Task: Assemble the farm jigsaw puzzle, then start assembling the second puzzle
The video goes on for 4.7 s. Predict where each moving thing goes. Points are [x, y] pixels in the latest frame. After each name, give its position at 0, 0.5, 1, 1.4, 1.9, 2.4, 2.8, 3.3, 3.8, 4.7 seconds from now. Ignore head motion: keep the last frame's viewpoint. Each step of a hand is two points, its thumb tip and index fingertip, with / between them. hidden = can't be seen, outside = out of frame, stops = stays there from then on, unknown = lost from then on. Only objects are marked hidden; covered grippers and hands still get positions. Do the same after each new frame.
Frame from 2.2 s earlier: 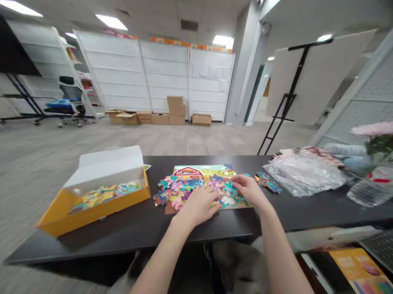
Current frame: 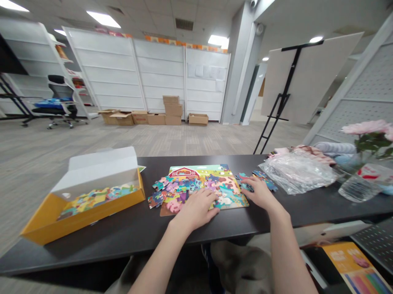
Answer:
light teal puzzle piece: hidden hidden hidden hidden [247, 184] [221, 187] [216, 188] [208, 193] [204, 199] [233, 182]
left hand: [218, 211]/[219, 203] [216, 210]/[217, 196] [218, 212]/[218, 189] [218, 211]/[217, 190] [219, 211]/[217, 193] [219, 211]/[216, 185] [218, 209]/[216, 184] [201, 198]/[209, 187] [198, 207]/[205, 191] [206, 198]/[208, 188]
right hand: [243, 188]/[241, 183] [243, 188]/[244, 184] [243, 188]/[244, 184] [243, 188]/[245, 185] [245, 179]/[249, 183] [221, 185]/[223, 182] [218, 186]/[219, 183] [210, 191]/[211, 187] [207, 194]/[209, 191] [234, 180]/[233, 181]

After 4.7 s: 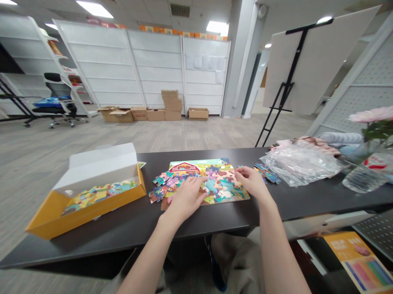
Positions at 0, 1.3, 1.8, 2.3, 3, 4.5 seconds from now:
left hand: [206, 192]/[208, 182] [226, 202]/[221, 187] [209, 190]/[207, 178] [166, 181]/[168, 175] [168, 184]/[168, 173] [202, 195]/[212, 184]
right hand: [234, 173]/[234, 174] [240, 174]/[238, 171] [245, 173]/[242, 171] [239, 172]/[235, 170] stops

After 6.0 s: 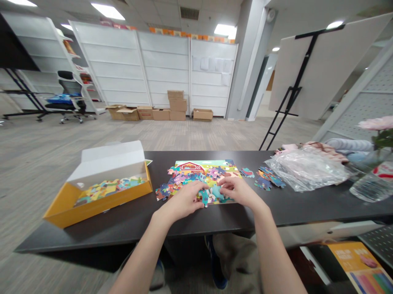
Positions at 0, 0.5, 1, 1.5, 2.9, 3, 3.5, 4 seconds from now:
light teal puzzle piece: [217, 192] [215, 193] [214, 194] [211, 196] [207, 193] [208, 192] [214, 188] [221, 184]
teal and white puzzle piece: [204, 197] [205, 200] [203, 200] [201, 200] [198, 194] [199, 193] [204, 189] [212, 185]
left hand: [202, 204]/[210, 190] [200, 205]/[209, 199] [198, 205]/[210, 201] [203, 210]/[206, 202] [202, 199]/[204, 190] [202, 198]/[205, 188] [207, 192]/[208, 186] [216, 188]/[217, 182]
right hand: [221, 191]/[218, 188] [219, 192]/[216, 190] [218, 192]/[214, 192] [216, 195]/[214, 195] [234, 184]/[232, 186] [233, 185]/[231, 186] [230, 188]/[229, 189] [232, 190]/[229, 188]

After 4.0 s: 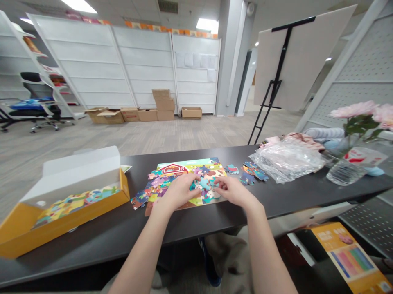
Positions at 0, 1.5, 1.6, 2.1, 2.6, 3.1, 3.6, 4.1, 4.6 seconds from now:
pink-purple puzzle piece: hidden [199, 172] [199, 172] [199, 172] [199, 172] [198, 172] [199, 171] [218, 168] [215, 170]
left hand: [199, 189]/[201, 183] [194, 188]/[200, 189] [194, 188]/[200, 190] [177, 187]/[183, 185] [162, 181]/[168, 177] [155, 184]/[160, 178] [181, 190]/[186, 185] [211, 206]/[209, 193] [211, 205]/[211, 195]
right hand: [216, 189]/[214, 187] [214, 188]/[212, 188] [214, 189]/[212, 189] [215, 189]/[212, 190] [209, 181]/[209, 184] [196, 175]/[197, 169] [195, 169]/[196, 167] [217, 169]/[219, 165] [216, 169]/[216, 166]

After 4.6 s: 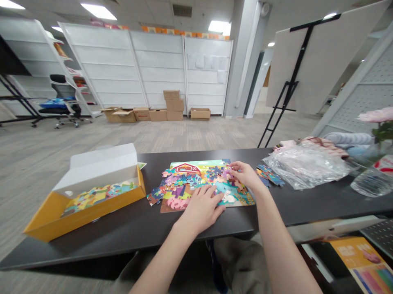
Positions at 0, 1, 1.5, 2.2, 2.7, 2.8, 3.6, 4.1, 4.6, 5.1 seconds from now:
pink-purple puzzle piece: [228, 171] [236, 172] [238, 169] [254, 185] [248, 175] [241, 173] [194, 186] [192, 186] [203, 182] [197, 185]
purple patterned puzzle piece: hidden hidden hidden hidden [168, 174] [169, 175] [182, 178] [182, 177] [188, 183] [184, 182]
left hand: [225, 207]/[225, 196] [223, 208]/[223, 196] [223, 207]/[222, 195] [171, 177]/[171, 169] [170, 177]/[172, 169] [172, 175]/[173, 170] [183, 173]/[178, 174] [183, 172]/[178, 171] [190, 182]/[189, 171] [188, 180]/[185, 173]
right hand: [229, 171]/[228, 168] [239, 171]/[238, 168] [243, 168]/[240, 167] [259, 180]/[254, 178] [249, 172]/[249, 168] [242, 170]/[243, 168] [192, 182]/[194, 177] [194, 182]/[196, 178] [202, 175]/[205, 173] [199, 179]/[201, 175]

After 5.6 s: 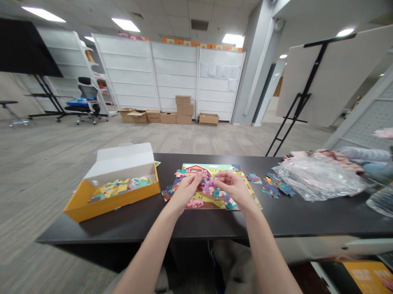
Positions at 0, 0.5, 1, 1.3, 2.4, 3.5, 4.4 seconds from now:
pink-purple puzzle piece: [209, 187] [216, 186] [215, 182] [211, 183] [209, 184] [240, 171] [236, 175]
left hand: [204, 173]/[209, 179] [215, 185]/[212, 185] [204, 183]/[199, 179] [208, 184]/[204, 178] [210, 182]/[202, 176] [214, 180]/[206, 175] [211, 178]/[205, 176]
right hand: [213, 182]/[215, 178] [217, 177]/[215, 182] [218, 176]/[218, 178] [215, 177]/[215, 178] [212, 181]/[215, 182] [244, 169]/[243, 169] [235, 174]/[237, 171]

